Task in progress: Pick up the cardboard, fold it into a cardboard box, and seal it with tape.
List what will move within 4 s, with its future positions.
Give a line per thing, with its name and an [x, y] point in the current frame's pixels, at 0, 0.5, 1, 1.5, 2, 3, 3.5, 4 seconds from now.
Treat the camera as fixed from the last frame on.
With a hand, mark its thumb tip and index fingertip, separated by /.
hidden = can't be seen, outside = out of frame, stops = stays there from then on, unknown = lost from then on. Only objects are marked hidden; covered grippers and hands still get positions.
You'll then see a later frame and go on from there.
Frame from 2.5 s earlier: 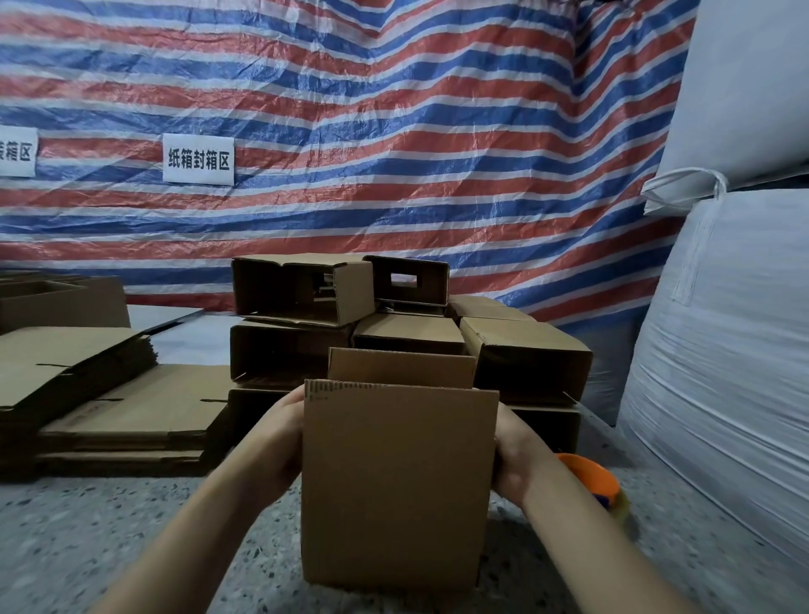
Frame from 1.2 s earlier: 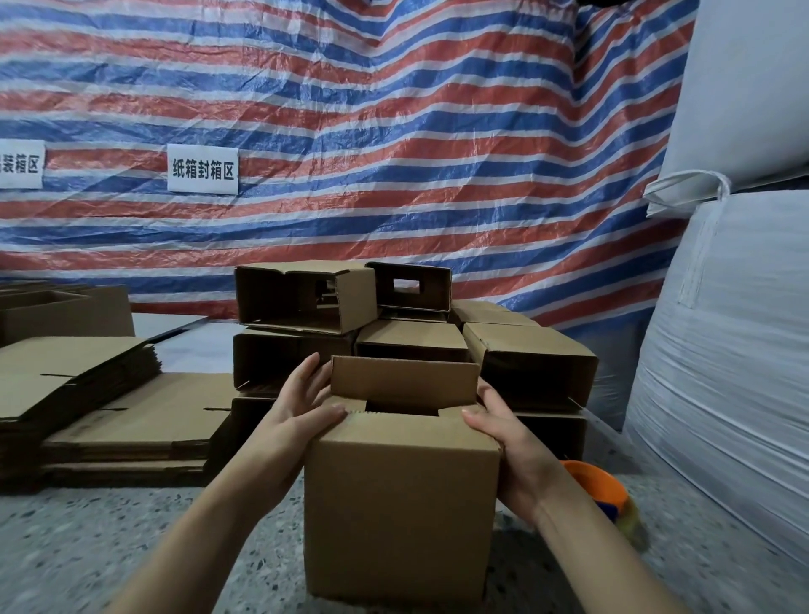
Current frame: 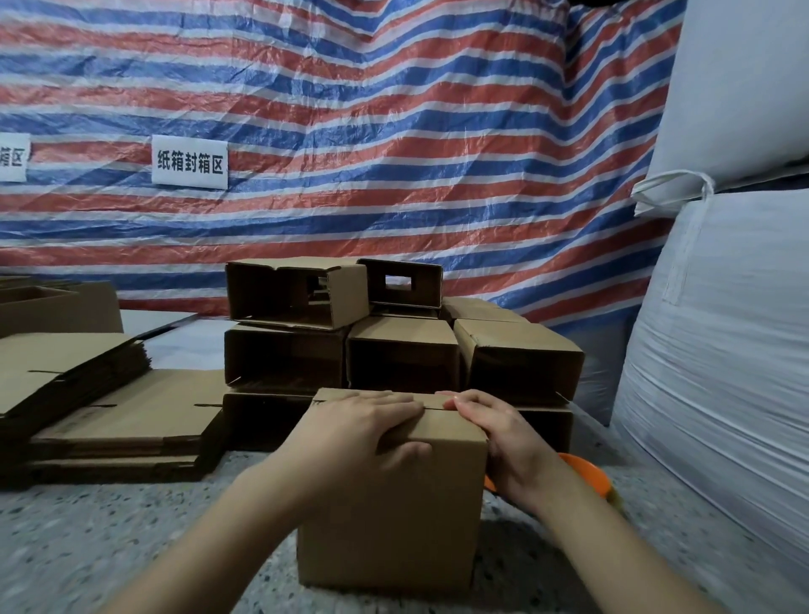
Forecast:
orange and blue tape dispenser: [582, 482] [533, 482] [493, 340] [444, 358] [451, 363] [424, 373] stops
left hand: [435, 438]/[433, 384] [430, 437]/[432, 387] [432, 435]/[430, 391] [340, 314]/[377, 360] [335, 356]/[352, 354] [293, 388]/[303, 419] [305, 398]/[314, 433] [305, 403]/[309, 424]
right hand: [453, 397]/[433, 406] [510, 486]/[547, 491] [486, 297]/[490, 336] [427, 305]/[438, 340] [422, 309]/[441, 338] [378, 338]/[414, 351] stops

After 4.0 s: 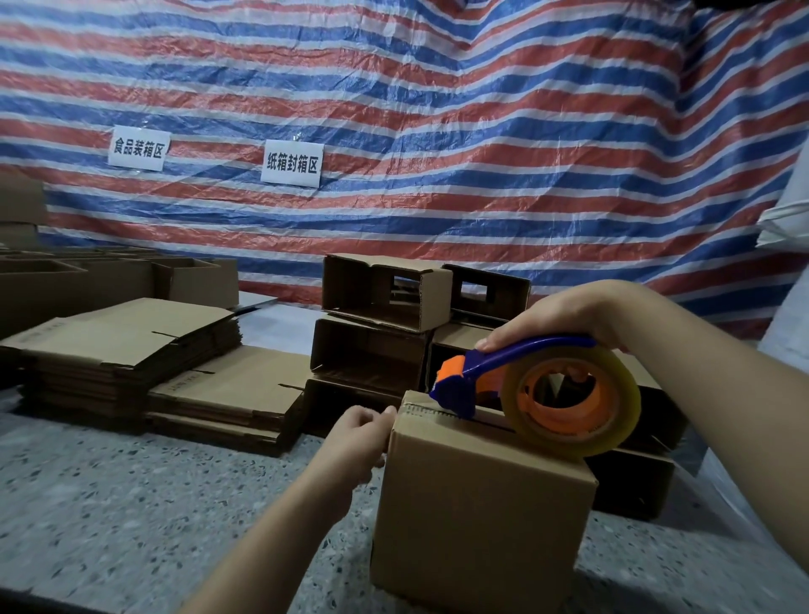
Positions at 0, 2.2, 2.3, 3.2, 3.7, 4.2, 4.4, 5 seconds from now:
orange and blue tape dispenser: [546, 391] hidden [732, 451] outside [707, 520] [650, 530] [704, 562] [704, 562]
left hand: [392, 401]/[392, 421] [535, 467]/[481, 399] [538, 472]/[489, 401] [603, 513]/[564, 417] [595, 506]/[566, 418] [602, 506]/[570, 419] stops

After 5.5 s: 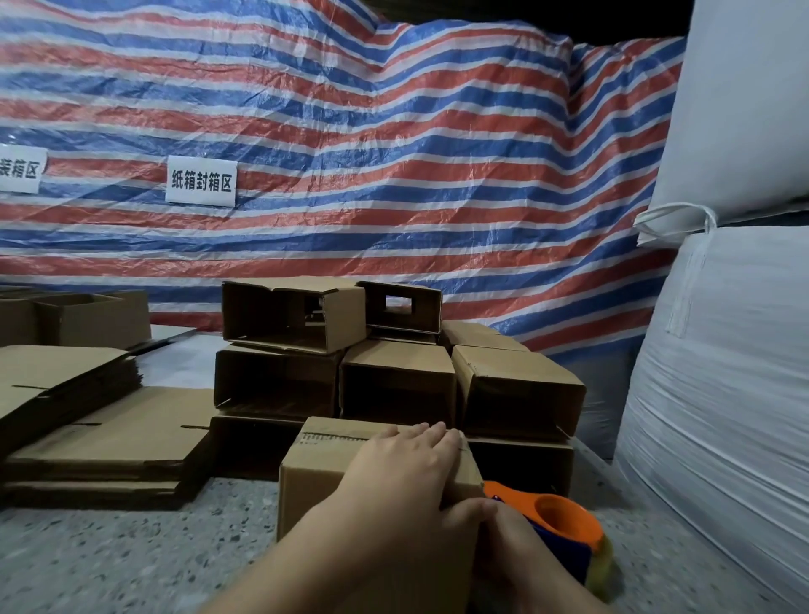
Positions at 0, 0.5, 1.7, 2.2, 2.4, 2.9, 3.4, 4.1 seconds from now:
brown cardboard box: [379, 519] [378, 518] [366, 526] [362, 543] [368, 549] [409, 420] [437, 275] [411, 315]
left hand: [490, 505]/[463, 418] [488, 471]/[467, 396] [314, 432]/[307, 455] [278, 448]/[279, 474] [289, 491]/[292, 489] [334, 426]/[325, 346] [383, 228]/[380, 216] [381, 286]/[378, 280]
right hand: [452, 499]/[444, 524] [483, 431]/[450, 404] [430, 423]/[442, 452] [450, 468]/[445, 508] [447, 503]/[441, 508] [503, 381]/[476, 393] [504, 220]/[477, 244] [465, 284]/[449, 299]

